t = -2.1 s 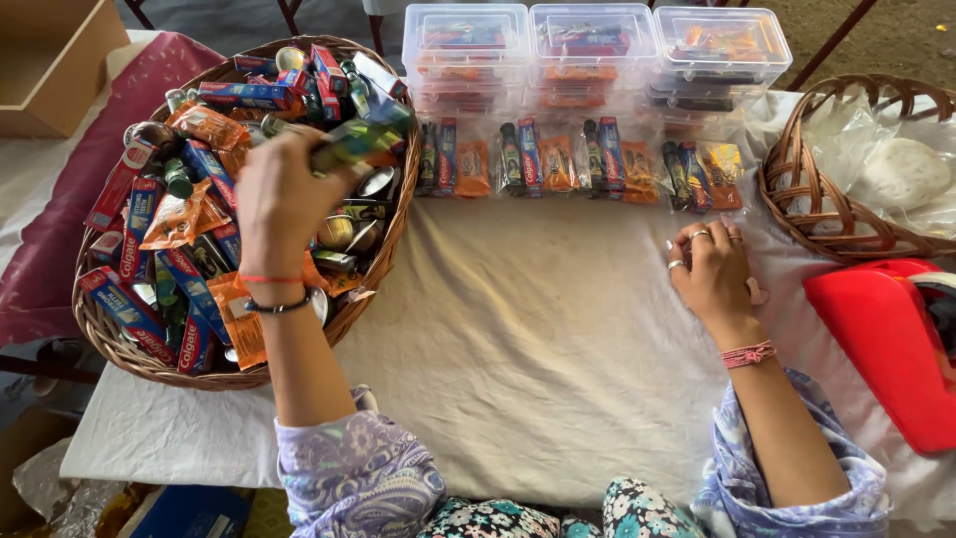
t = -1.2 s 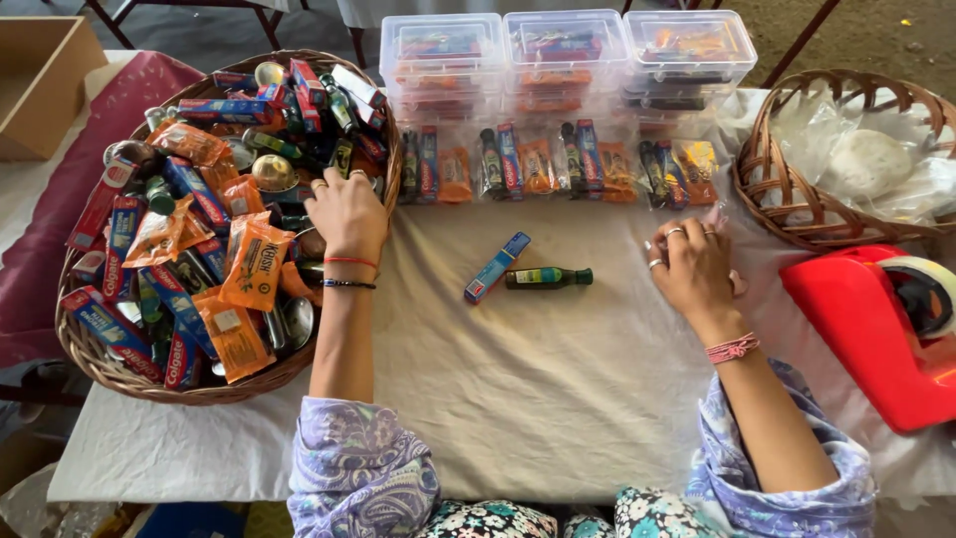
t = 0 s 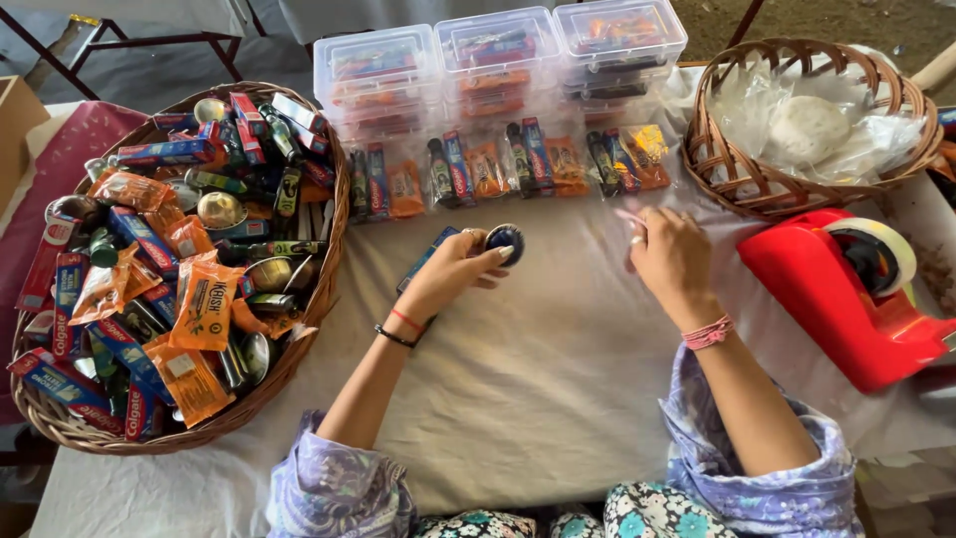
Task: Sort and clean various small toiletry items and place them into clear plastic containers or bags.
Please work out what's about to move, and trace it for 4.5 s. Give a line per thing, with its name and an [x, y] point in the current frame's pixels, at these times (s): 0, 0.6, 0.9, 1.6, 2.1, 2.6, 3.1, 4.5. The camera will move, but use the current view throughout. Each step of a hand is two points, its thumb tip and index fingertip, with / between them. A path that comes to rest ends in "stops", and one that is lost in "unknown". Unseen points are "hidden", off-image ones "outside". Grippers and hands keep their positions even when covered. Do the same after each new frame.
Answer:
small round tin: [503, 245] [514, 248] [511, 251] [505, 258] [513, 262] [521, 266] [529, 270] [499, 265]
pink cloth: [632, 227] [521, 288] [498, 267] [509, 292] [490, 270] [504, 269] [541, 282] [514, 261]
left hand: [500, 252]/[502, 258] [503, 262]/[509, 250] [497, 264]/[519, 267] [490, 256]/[509, 245] [503, 259]/[524, 246] [500, 259]/[521, 246] [532, 282]/[537, 255] [492, 258]/[522, 251]
right hand: [636, 230]/[640, 222] [545, 272]/[538, 248] [527, 289]/[508, 252] [533, 293]/[517, 239] [522, 300]/[496, 263] [527, 289]/[510, 245] [553, 268]/[549, 251] [531, 288]/[524, 258]

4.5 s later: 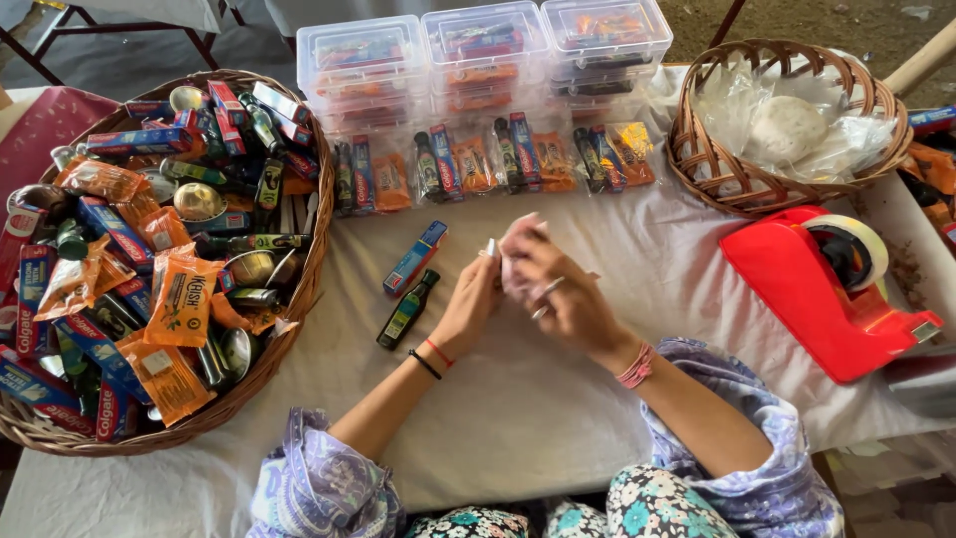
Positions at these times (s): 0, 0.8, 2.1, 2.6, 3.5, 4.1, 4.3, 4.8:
small blue and red Colgate toothpaste box: [415, 259] [415, 259] [415, 259] [428, 234] [501, 259] [489, 268] [484, 266] [491, 275]
small round tin: [494, 257] hidden [510, 259] [607, 209] stops
pink cloth: [518, 250] [521, 248] [528, 257] [603, 238] [542, 222] [523, 242] [515, 250] [514, 246]
left hand: [487, 250]/[516, 244] [494, 254]/[512, 241] [506, 262]/[520, 244] [439, 242]/[423, 222] [506, 273]/[483, 232] [504, 281]/[507, 248] [499, 277]/[511, 247] [509, 290]/[483, 228]
right hand: [528, 280]/[522, 250] [526, 282]/[515, 238] [541, 286]/[533, 234] [605, 234]/[604, 226] [544, 260]/[525, 232] [551, 278]/[519, 251] [530, 279]/[506, 261] [539, 284]/[502, 268]

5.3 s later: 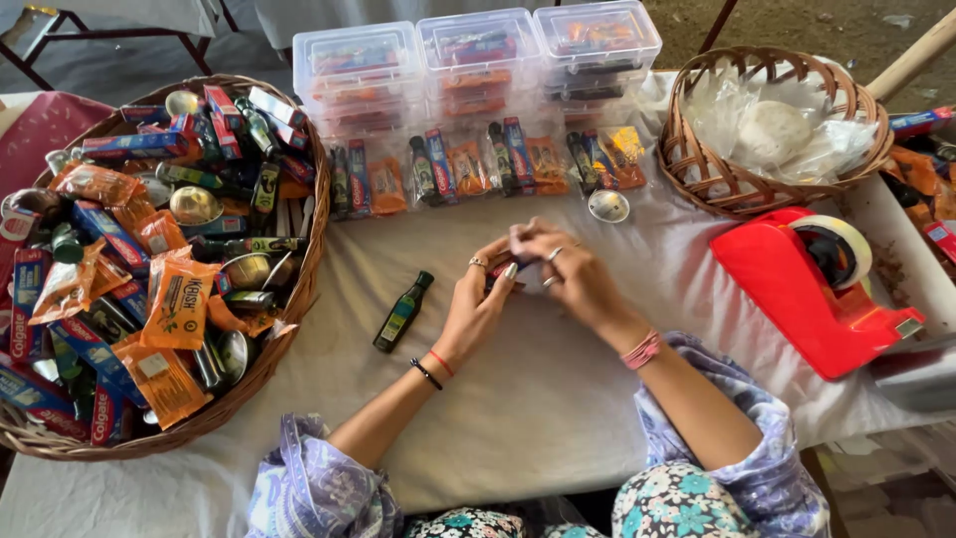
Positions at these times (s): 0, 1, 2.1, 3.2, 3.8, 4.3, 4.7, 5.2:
small blue and red Colgate toothpaste box: [502, 267] [514, 254] [484, 245] [520, 272] [484, 246] [504, 266] [482, 266] [504, 289]
pink cloth: [524, 245] [560, 261] [513, 260] [537, 260] [482, 290] [534, 270] [495, 283] [524, 269]
left hand: [510, 277]/[503, 234] [511, 273]/[503, 243] [484, 248]/[499, 240] [507, 267]/[524, 261] [446, 240]/[491, 246] [503, 266]/[514, 257] [468, 255]/[484, 263] [510, 267]/[516, 249]
right hand: [542, 267]/[516, 248] [564, 253]/[548, 230] [531, 282]/[507, 255] [535, 259]/[529, 221] [500, 326]/[478, 298] [549, 257]/[540, 243] [517, 315]/[498, 288] [534, 267]/[523, 238]

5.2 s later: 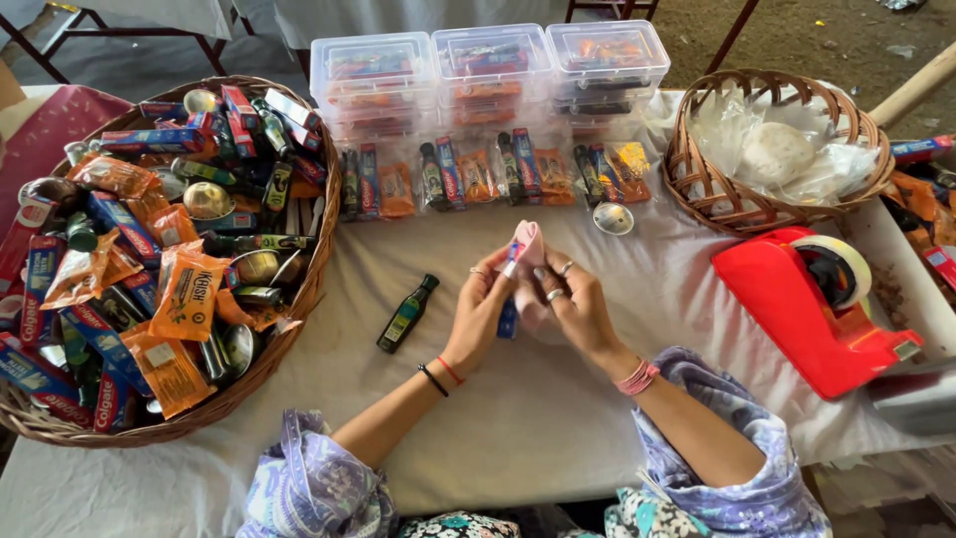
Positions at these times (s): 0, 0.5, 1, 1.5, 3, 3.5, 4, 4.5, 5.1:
small blue and red Colgate toothpaste box: [509, 294] [510, 312] [488, 269] [507, 267] [613, 254] stops
small dark green bottle: [406, 314] [406, 314] [406, 314] [406, 314] [491, 254] [509, 253] [552, 312] [556, 280] [563, 304]
pink cloth: [529, 275] [527, 270] [516, 313] [526, 301] [517, 305] [545, 262] [571, 279] [556, 286] [576, 288]
left hand: [515, 273]/[521, 255] [513, 271]/[525, 261] [470, 249]/[476, 242] [506, 271]/[497, 238] [474, 244]/[488, 236] [501, 277]/[502, 260] [541, 304]/[545, 339] [561, 324]/[551, 350] [563, 338]/[537, 331]
right hand: [539, 274]/[529, 245] [530, 284]/[537, 233] [520, 302]/[510, 274] [526, 292]/[517, 270] [520, 297]/[507, 293] [572, 259]/[544, 249] [596, 243]/[575, 240] [576, 255]/[559, 247] [603, 238]/[573, 253]

